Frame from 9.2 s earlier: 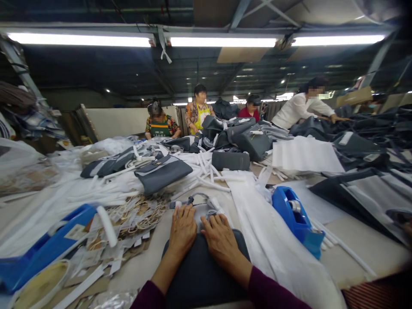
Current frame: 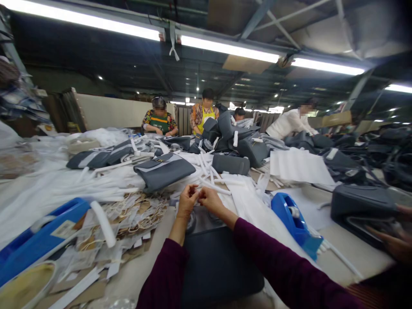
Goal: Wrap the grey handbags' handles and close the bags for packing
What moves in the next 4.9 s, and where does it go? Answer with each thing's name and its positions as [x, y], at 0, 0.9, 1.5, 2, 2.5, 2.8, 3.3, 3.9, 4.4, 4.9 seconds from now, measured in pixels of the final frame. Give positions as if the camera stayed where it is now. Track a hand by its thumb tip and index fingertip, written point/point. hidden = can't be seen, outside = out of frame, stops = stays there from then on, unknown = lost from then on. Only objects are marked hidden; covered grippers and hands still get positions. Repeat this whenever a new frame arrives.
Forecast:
thin white foam strip: [200, 192] [198, 203] [204, 243] [208, 243] [212, 256] [214, 263] [214, 259] [213, 259] [212, 258] [208, 243]
left hand: [200, 192]/[198, 186] [197, 199]/[200, 199] [200, 203]/[207, 202] [202, 201]/[209, 200] [206, 268]/[219, 257] [211, 279]/[222, 263] [211, 279]/[222, 265] [213, 282]/[221, 263] [212, 280]/[221, 260] [202, 299]/[209, 253]
right hand: [201, 201]/[200, 198] [201, 200]/[194, 203] [206, 262]/[202, 268] [212, 296]/[206, 280] outside/[215, 291] outside outside outside outside [213, 272]/[206, 278]

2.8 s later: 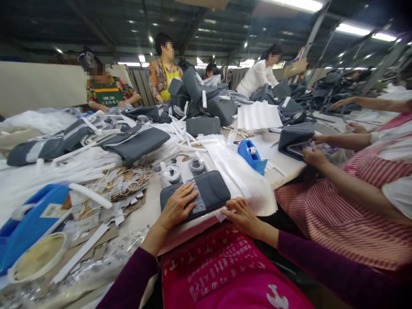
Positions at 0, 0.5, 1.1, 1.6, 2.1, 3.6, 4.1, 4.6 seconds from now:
thin white foam strip: [195, 194] [194, 192] [194, 192] [193, 191] [188, 184] [194, 187] stops
left hand: [194, 203]/[200, 192] [194, 203]/[200, 193] [196, 204]/[200, 193] [195, 203]/[200, 192] [190, 214]/[189, 187] [195, 215]/[204, 203] [200, 215]/[205, 202] [199, 214]/[206, 202]
right hand: [230, 216]/[221, 212] [204, 231]/[204, 235] [205, 223]/[199, 228] [199, 215]/[194, 222] [195, 199]/[191, 203] [264, 147]/[260, 148] [264, 150]/[264, 148] [268, 166]/[267, 170]

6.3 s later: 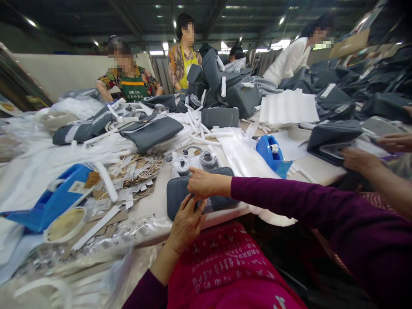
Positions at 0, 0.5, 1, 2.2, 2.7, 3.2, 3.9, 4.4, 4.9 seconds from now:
grey handbag with wrapped handles: [202, 191] [202, 191] [202, 191] [204, 191] [204, 194] [201, 199] [221, 180] [223, 179] [207, 181]
thin white foam strip: [205, 201] [205, 202] [206, 194] [200, 187] [201, 190] [196, 195] hidden hidden hidden
left hand: [204, 216]/[209, 201] [203, 215]/[208, 202] [202, 213]/[210, 200] [180, 196]/[176, 181] [174, 187]/[174, 181] [170, 194]/[163, 178] [229, 168]/[230, 174] [229, 170]/[232, 176] [225, 174]/[221, 176]

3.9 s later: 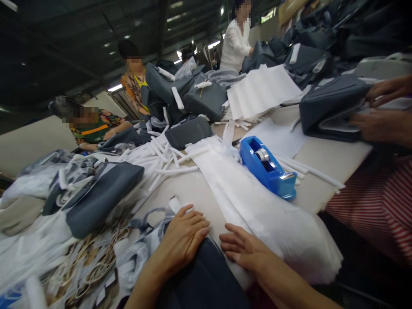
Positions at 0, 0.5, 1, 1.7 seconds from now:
grey handbag with wrapped handles: [193, 276] [200, 262] [181, 268] [180, 256]
left hand: [206, 230]/[214, 233] [208, 231]/[217, 234] [206, 236]/[202, 241] [210, 235]/[203, 237]
right hand: [231, 254]/[223, 225] [218, 250]/[216, 223] [201, 260]/[209, 221] [203, 236]/[197, 227]

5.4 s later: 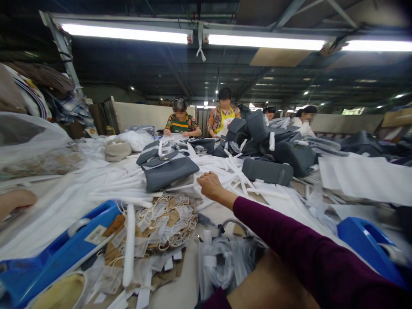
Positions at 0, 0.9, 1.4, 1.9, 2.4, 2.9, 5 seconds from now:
grey handbag with wrapped handles: [241, 292] outside outside outside outside outside outside
thin white foam strip: hidden hidden [294, 249] outside outside outside hidden
left hand: [311, 290]/[306, 290] [314, 284]/[308, 295] [312, 282]/[308, 295] [321, 276]/[325, 292] [314, 272]/[320, 288] [318, 286]/[329, 274] [251, 205]/[264, 196]

